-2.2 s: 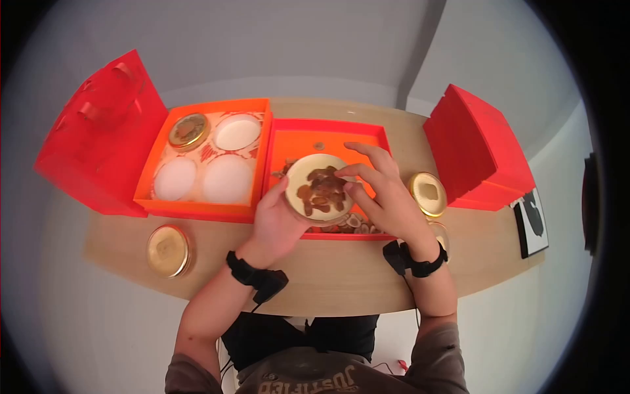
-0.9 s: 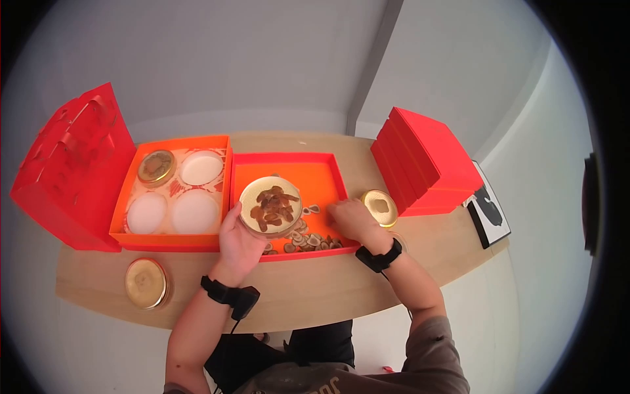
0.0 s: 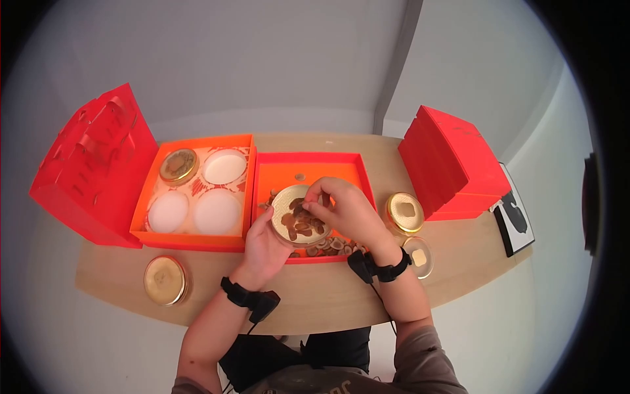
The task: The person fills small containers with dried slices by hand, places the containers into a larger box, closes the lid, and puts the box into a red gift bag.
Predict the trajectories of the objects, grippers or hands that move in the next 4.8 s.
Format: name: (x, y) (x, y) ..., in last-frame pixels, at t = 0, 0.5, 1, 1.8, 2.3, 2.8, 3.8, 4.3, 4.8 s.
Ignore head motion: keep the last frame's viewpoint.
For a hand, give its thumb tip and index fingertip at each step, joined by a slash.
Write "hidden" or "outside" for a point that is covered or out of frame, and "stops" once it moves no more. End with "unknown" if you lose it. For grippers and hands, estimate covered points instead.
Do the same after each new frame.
brown dried slice: (302, 206) (297, 208) (309, 197) (307, 199) (306, 199) (304, 203) (307, 209) (320, 194) (320, 188)
right hand: (307, 204)/(313, 202) (309, 208)/(310, 204) (317, 195)/(314, 190) (315, 197)/(312, 193) (315, 200)/(313, 196) (312, 204)/(309, 198) (316, 216)/(311, 203) (327, 192)/(331, 187) (327, 189)/(330, 184)

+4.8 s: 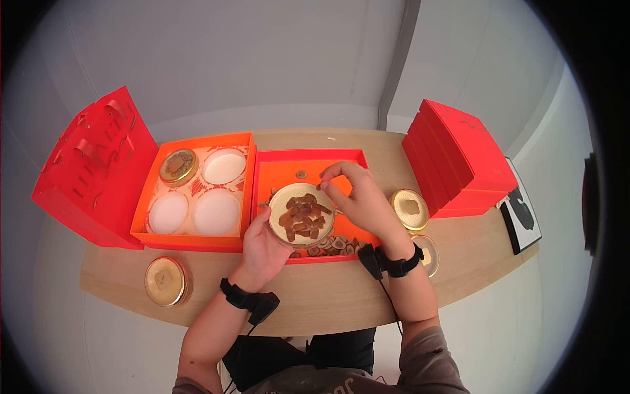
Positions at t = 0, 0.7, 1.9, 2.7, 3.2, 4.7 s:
brown dried slice: (319, 186) (320, 185) (313, 194) (310, 199) (310, 196) hidden
right hand: (325, 187)/(329, 182) (328, 181)/(331, 179) (316, 196)/(320, 188) (317, 202)/(320, 196) (317, 204)/(313, 186) (333, 191)/(327, 182)

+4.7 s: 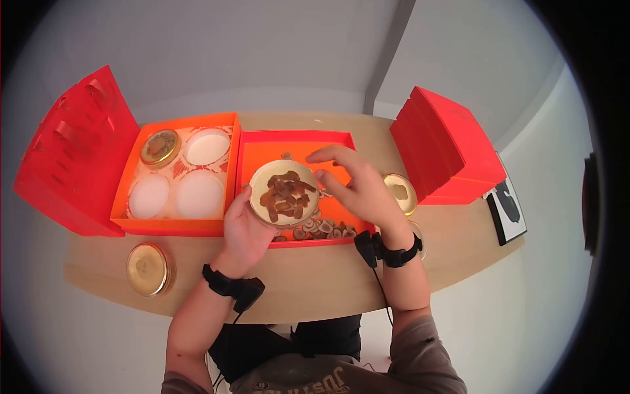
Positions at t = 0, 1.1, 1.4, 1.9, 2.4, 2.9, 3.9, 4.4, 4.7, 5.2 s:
right hand: (322, 171)/(315, 162) (344, 221)/(337, 210) (344, 211)/(337, 203) (344, 216)/(339, 207) (342, 219)/(340, 208) (341, 212)/(340, 203) (343, 219)/(340, 210) stops

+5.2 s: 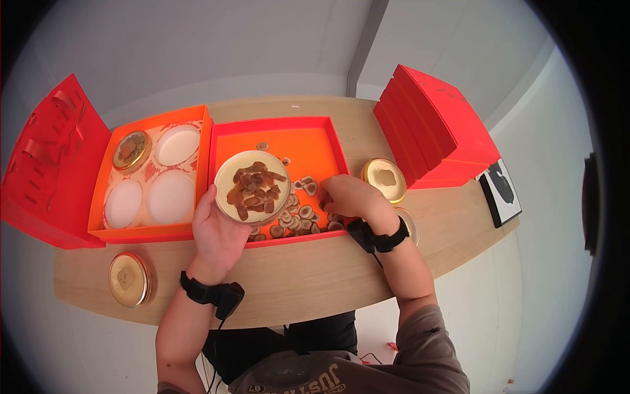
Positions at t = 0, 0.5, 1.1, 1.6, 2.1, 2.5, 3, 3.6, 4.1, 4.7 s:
brown dried slice: hidden hidden hidden hidden (299, 181) (285, 186) (282, 176) stops
right hand: (329, 207)/(326, 198) (329, 209)/(327, 198) (330, 211)/(326, 201) (329, 212)/(328, 203) (306, 183)/(310, 177) (294, 189)/(292, 184) (324, 163)/(319, 159) (311, 189)/(295, 179) (319, 190)/(320, 197) (314, 198)/(317, 205)

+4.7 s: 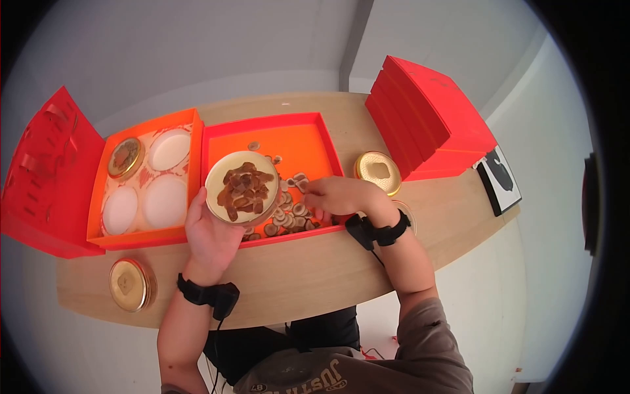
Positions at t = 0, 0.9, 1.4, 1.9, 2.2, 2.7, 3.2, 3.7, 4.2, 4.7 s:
right hand: (305, 195)/(309, 201) (300, 171)/(307, 182) (290, 184)/(291, 190) (288, 193)/(285, 193) (294, 186)/(294, 193) (308, 200)/(300, 193) (310, 189)/(309, 188) (317, 194)/(315, 189) (316, 193)/(309, 189) (323, 202)/(317, 194)

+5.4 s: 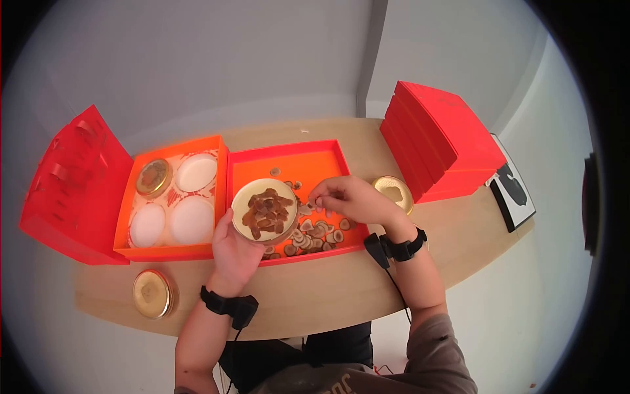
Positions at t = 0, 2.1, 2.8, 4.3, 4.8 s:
right hand: (321, 200)/(315, 202) (307, 243)/(305, 237) (303, 207)/(296, 195) (332, 198)/(324, 192) (335, 212)/(329, 209)

